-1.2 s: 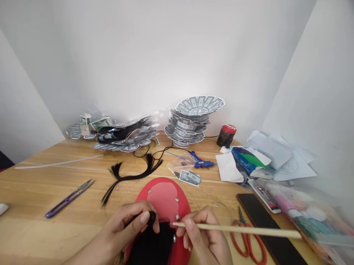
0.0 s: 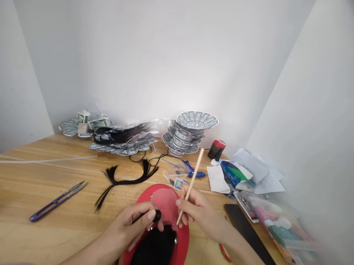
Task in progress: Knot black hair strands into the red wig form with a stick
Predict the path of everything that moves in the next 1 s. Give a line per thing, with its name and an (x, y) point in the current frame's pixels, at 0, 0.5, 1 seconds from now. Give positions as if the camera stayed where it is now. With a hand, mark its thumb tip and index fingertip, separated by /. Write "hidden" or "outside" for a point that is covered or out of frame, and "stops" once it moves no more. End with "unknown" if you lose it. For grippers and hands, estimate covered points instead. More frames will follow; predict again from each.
wooden stick: (190, 187) (237, 235) (218, 249)
bundle of black hair strands: (157, 216) (152, 213) (150, 207)
left hand: (160, 209)/(160, 231) (157, 206)/(152, 229) (153, 205)/(148, 227)
right hand: (175, 199)/(182, 204) (197, 214)/(195, 225) (195, 222)/(194, 227)

